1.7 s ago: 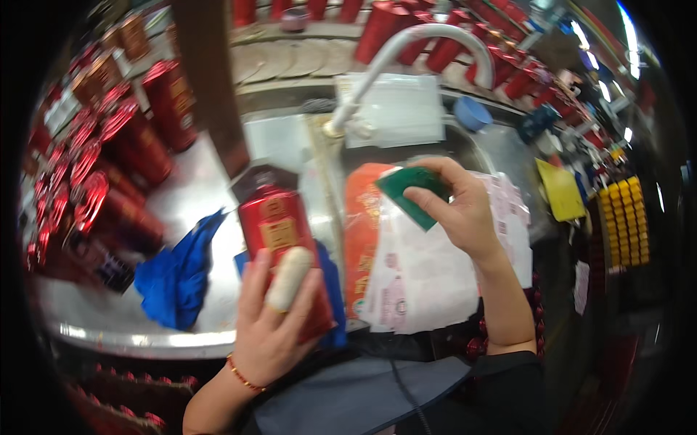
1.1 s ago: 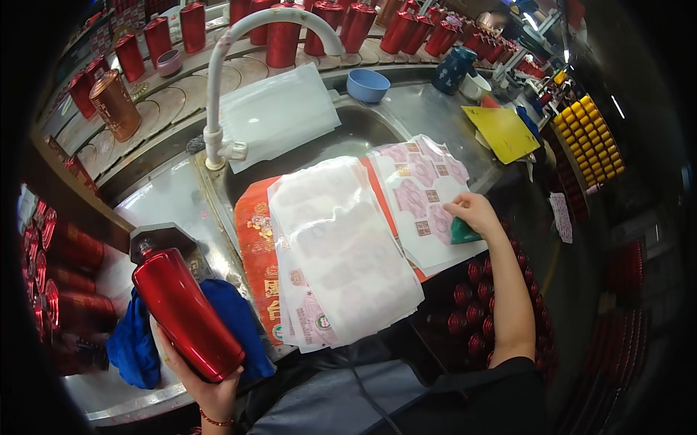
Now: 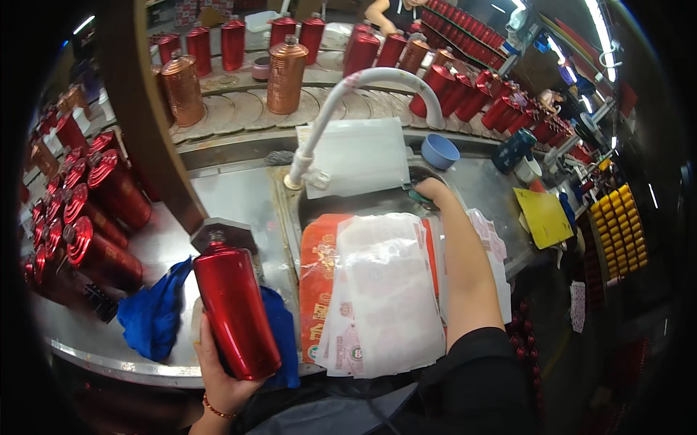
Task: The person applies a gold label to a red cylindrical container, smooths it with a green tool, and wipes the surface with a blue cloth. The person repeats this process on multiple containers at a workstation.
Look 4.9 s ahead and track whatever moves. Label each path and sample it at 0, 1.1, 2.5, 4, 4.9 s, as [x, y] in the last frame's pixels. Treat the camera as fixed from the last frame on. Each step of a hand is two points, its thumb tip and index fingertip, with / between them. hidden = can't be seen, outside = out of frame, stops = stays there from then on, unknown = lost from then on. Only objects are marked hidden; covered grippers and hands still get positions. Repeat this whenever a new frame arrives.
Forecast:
red metallic bottle: [235, 309] [220, 309] [224, 309] [231, 308] [216, 294]
green plastic scraper: [417, 197] [488, 286] [528, 273] [499, 329] [290, 418]
translucent pink decal with gold seal: hidden [473, 277] [502, 254] [466, 303] hidden
left hand: [274, 372]/[199, 314] [258, 368]/[183, 314] [265, 367]/[210, 320] [269, 374]/[196, 315] [246, 358]/[202, 309]
right hand: [409, 183]/[412, 186] [470, 270]/[483, 267] [515, 239]/[515, 241] [475, 290]/[473, 289] [229, 394]/[228, 385]

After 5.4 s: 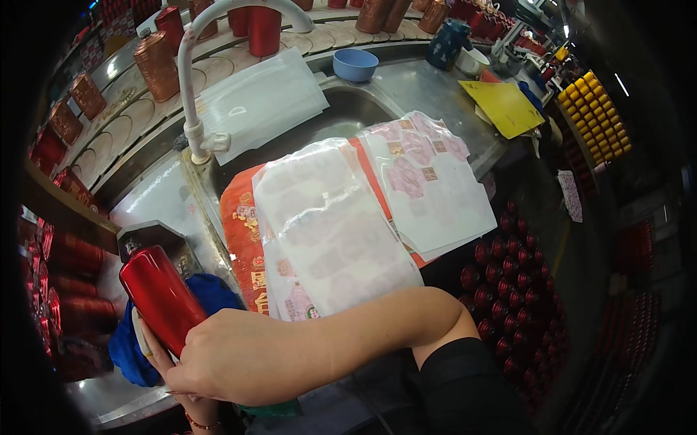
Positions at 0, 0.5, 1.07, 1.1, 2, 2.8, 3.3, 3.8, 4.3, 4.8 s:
green plastic scraper: [272, 409] [377, 302] [486, 253] [489, 253] [503, 260] [496, 253] [506, 290] [493, 307] [480, 324] [463, 240]
translucent pink decal with gold seal: hidden [307, 287] [450, 238] [452, 240] [467, 247] [462, 240] [476, 260] hidden hidden hidden
translucent pink decal with gold seal: [408, 177] [408, 177] [408, 177] [408, 177] [408, 177] [408, 177] [408, 177] [408, 177] [408, 177] [422, 187]
left hand: [194, 349]/[140, 318] [231, 352]/[143, 315] [228, 350]/[140, 315] [228, 350]/[139, 315] [225, 351]/[140, 317] [223, 351]/[139, 316] [209, 346]/[135, 314] [209, 345]/[133, 314] [220, 348]/[137, 319] [228, 346]/[142, 315]
right hand: [202, 392]/[201, 382] [316, 262]/[306, 260] [450, 211]/[444, 218] [458, 212]/[449, 218] [485, 220]/[475, 222] [472, 209]/[461, 211] [484, 256]/[482, 259] [387, 232]/[388, 221] [442, 308]/[437, 303] [450, 200]/[444, 188]

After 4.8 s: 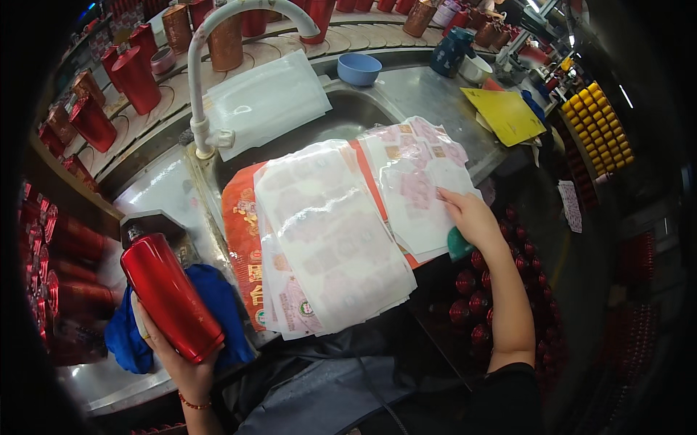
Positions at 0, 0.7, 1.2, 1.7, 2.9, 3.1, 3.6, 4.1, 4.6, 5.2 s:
red metallic bottle: [171, 296] [179, 295] [181, 292] [186, 288] [187, 286] [195, 282] stops
green plastic scraper: [458, 245] [503, 221] [419, 264] [239, 400] [248, 277] [274, 331] [271, 329] [271, 324] [272, 321] [271, 318]
translucent pink decal with gold seal: [419, 190] [477, 196] [398, 256] [137, 393] [177, 293] [180, 289] [184, 295] stops
left hand: [222, 338]/[138, 301] [233, 341]/[144, 302] [235, 337]/[146, 293] [235, 332]/[153, 289] [189, 316]/[163, 280] [200, 319]/[171, 281] [193, 317]/[171, 283] [168, 274]/[167, 247] [173, 272]/[166, 246] [181, 306]/[165, 269]
right hand: [447, 204]/[441, 192] [491, 199]/[490, 201] [373, 226]/[360, 214] [216, 365]/[183, 359] [199, 251]/[183, 207] [215, 307]/[211, 240] [210, 307]/[213, 242] [212, 304]/[210, 242] [214, 301]/[213, 242] [212, 298]/[211, 247]

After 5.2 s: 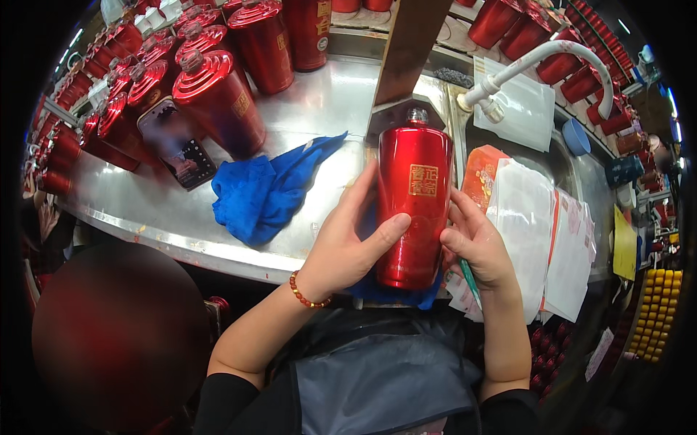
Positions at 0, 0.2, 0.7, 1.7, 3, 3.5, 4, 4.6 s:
green plastic scraper: [470, 282] [468, 279] [468, 280] [467, 279] [439, 269] [426, 309] [474, 233] [500, 246]
translucent pink decal with gold seal: [416, 213] [413, 211] [412, 212] [415, 214] [427, 211] [410, 209] [401, 212] [407, 210]
left hand: [404, 218]/[376, 165] [405, 221]/[377, 166] [403, 222]/[375, 167] [411, 233]/[375, 164] [361, 206]/[370, 166] [382, 262]/[363, 178] [388, 296]/[364, 178] [388, 260]/[363, 177]
right hand: [438, 232]/[438, 183] [437, 231]/[435, 183] [435, 232]/[435, 183] [434, 235]/[435, 184] [460, 288]/[439, 273] [447, 304]/[441, 286] [475, 232]/[476, 216] [507, 237]/[506, 221]

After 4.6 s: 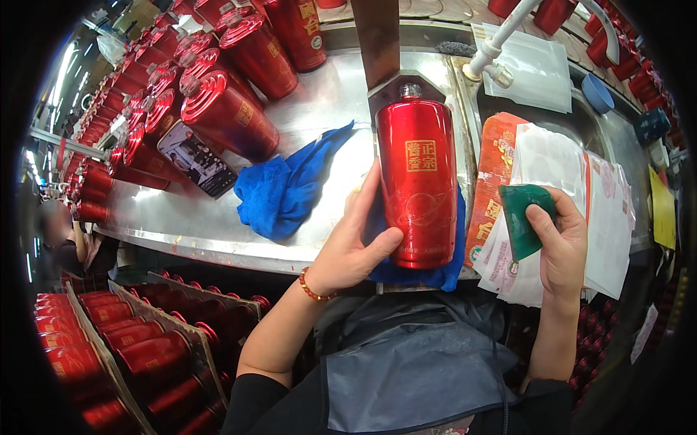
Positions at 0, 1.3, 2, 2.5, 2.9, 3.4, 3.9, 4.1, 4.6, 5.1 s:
green plastic scraper: [525, 217] [489, 244] [429, 280] [425, 255] [473, 215] [458, 224] [466, 211] [456, 243] [449, 227] [445, 239]
translucent pink decal with gold seal: [421, 189] [430, 186] [437, 189] [435, 188] [419, 193] [407, 197] [412, 193] [414, 192] [450, 187] [449, 189]
left hand: [405, 242]/[375, 162] [428, 240]/[378, 162] [429, 264]/[378, 159] [425, 266]/[374, 162] [413, 265]/[372, 167] [413, 269]/[384, 172] [416, 267]/[386, 171] [419, 268]/[388, 170] [435, 254]/[385, 158] [436, 253]/[387, 161]
right hand: [530, 207]/[528, 190] [490, 195]/[474, 208] [451, 303]/[438, 276] [447, 296]/[434, 276] [471, 218]/[474, 201] [471, 210]/[472, 193] [478, 210]/[476, 189] [478, 251]/[465, 235] [481, 239]/[461, 217] [472, 275]/[440, 249]

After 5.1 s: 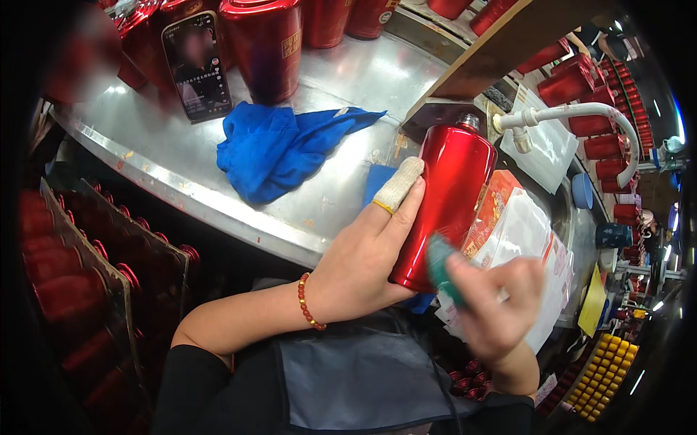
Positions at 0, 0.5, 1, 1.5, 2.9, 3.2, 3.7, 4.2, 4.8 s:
red metallic bottle: [444, 207] [441, 204] [441, 205] [433, 205] [420, 202] [424, 205] [417, 200] [415, 196] [406, 201]
green plastic scraper: [444, 269] [454, 277] [425, 314] [496, 205] [526, 151] [466, 190] [459, 253] [509, 238] [545, 205]
translucent pink decal with gold seal: [458, 222] [456, 223] [455, 220] [443, 218] [421, 213] [424, 215] [418, 211] [419, 190] hidden
left hand: [416, 273]/[422, 173] [416, 281]/[417, 174] [410, 275]/[415, 169] [401, 274]/[405, 169] [394, 275]/[398, 178] [396, 269]/[403, 178] [388, 270]/[388, 175] [402, 284]/[438, 238] [379, 272]/[373, 190]
right hand: [454, 306]/[444, 278] [460, 305]/[452, 281] [440, 318]/[433, 300] [499, 219]/[505, 200] [486, 186]/[495, 174] [471, 191]/[475, 177] [449, 266]/[459, 251] [513, 236]/[517, 222] [552, 185]/[547, 195]

